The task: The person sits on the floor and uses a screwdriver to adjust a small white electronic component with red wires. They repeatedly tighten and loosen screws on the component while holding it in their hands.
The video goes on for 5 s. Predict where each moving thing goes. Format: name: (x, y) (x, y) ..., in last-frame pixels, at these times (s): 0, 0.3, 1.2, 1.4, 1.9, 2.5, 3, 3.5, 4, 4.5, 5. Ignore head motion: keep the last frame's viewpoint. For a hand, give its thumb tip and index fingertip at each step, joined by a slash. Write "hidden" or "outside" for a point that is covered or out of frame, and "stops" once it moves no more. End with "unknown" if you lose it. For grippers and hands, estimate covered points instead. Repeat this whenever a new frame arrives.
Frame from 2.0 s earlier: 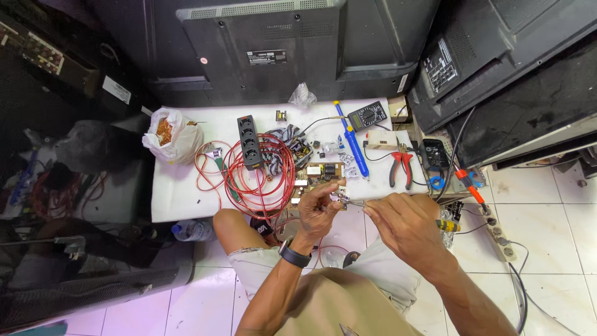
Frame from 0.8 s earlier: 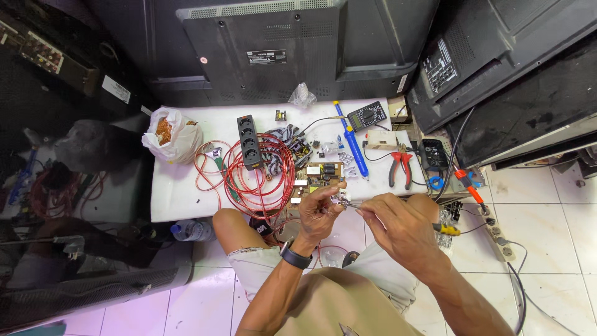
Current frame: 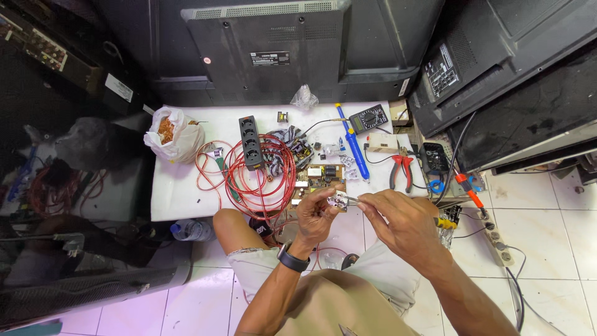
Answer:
left hand: (340, 207)/(335, 189) (341, 208)/(336, 190) (344, 212)/(342, 196) stops

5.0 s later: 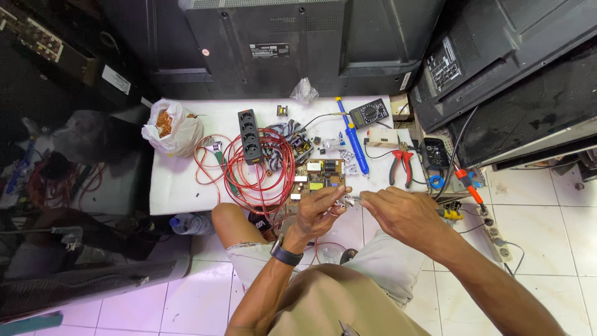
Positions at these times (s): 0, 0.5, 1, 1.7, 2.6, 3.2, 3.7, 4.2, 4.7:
yellow and black screwdriver: (440, 212) (439, 213) (443, 211) (445, 216) (442, 213) (439, 210) (439, 208) (435, 204) (369, 210)
left hand: (345, 207)/(345, 189) (346, 207)/(346, 189) (347, 208)/(347, 190) (347, 210)/(347, 191) (346, 209)/(346, 189) (345, 209)/(344, 188) (345, 208)/(343, 188) (345, 207)/(341, 184) (338, 201)/(328, 173)
right hand: (368, 203)/(361, 194) (361, 203)/(353, 193) (371, 204)/(359, 193) (371, 204)/(362, 194) (367, 204)/(361, 195) (364, 204)/(360, 195) (369, 204)/(357, 196) (363, 199)/(356, 194) (349, 208)/(348, 179)

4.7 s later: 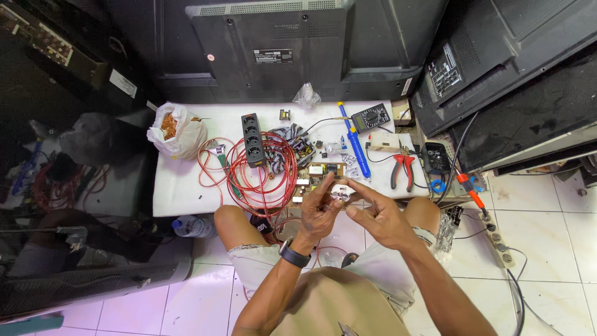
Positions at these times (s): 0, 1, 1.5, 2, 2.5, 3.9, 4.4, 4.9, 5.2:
yellow and black screwdriver: (369, 211) (357, 232) (362, 230) (362, 230) (362, 230) (360, 228) (360, 225) stops
small white plug component with red wires: (341, 193) (347, 186) (354, 184) stops
left hand: (338, 202)/(329, 174) (347, 202)/(325, 166) (323, 194)/(330, 191) (338, 198)/(334, 179) (337, 197)/(330, 174) (340, 191)/(339, 182) (342, 189)/(341, 179) stops
right hand: (350, 209)/(349, 180) (354, 188)/(342, 177) (363, 191)/(356, 185) (359, 190)/(350, 182) (357, 190)/(350, 183) stops

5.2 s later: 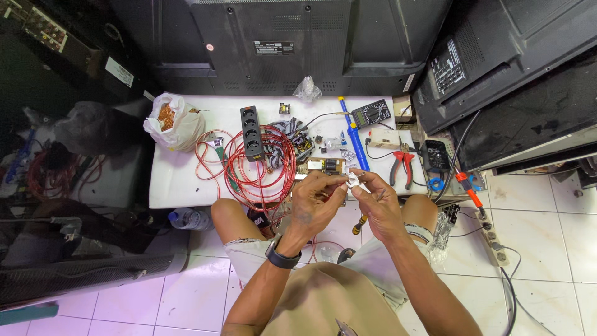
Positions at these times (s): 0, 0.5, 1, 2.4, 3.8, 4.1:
small white plug component with red wires: (354, 181) (352, 180) (351, 178) (344, 184) (343, 188) (333, 185)
left hand: (343, 185)/(345, 176) (347, 187)/(342, 178) (340, 186)/(341, 173) (342, 193)/(342, 169) (344, 197)/(346, 174) (335, 191)/(340, 173)
right hand: (354, 188)/(352, 171) (352, 188)/(351, 178) (360, 177)/(349, 175) (350, 177)/(349, 183) (349, 178)/(350, 180) (361, 183)/(352, 187)

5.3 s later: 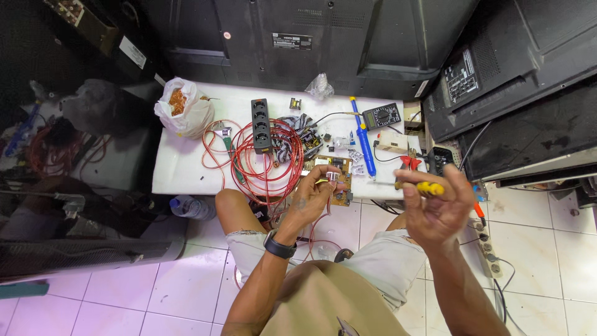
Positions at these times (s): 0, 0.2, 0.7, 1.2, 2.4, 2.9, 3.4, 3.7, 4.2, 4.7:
yellow and black screwdriver: (418, 188) (391, 182) (374, 175) (375, 177) (369, 173) stops
right hand: (400, 187)/(450, 167) (386, 182)/(386, 171) (373, 176)/(388, 164) (375, 178)/(389, 166) (371, 176)/(369, 150) (368, 178)/(371, 161) (365, 179)/(366, 160) (366, 176)/(371, 153) (370, 178)/(375, 162) (365, 177)/(367, 160)

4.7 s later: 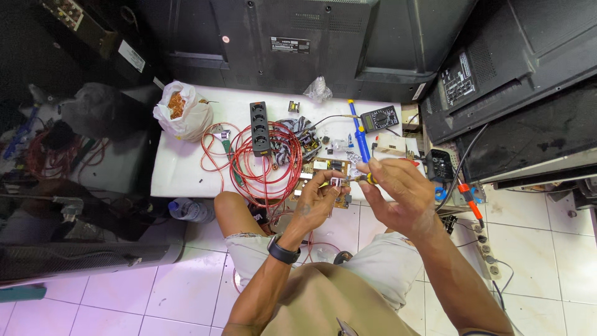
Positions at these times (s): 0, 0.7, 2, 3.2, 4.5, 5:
yellow and black screwdriver: (367, 178) (381, 184) (359, 188) (360, 184) (352, 183) (354, 180)
right hand: (364, 179)/(365, 162) (377, 189)/(394, 168) (359, 195)/(357, 178) (355, 197)/(355, 172) (352, 188)/(341, 174) (357, 185)/(352, 171)

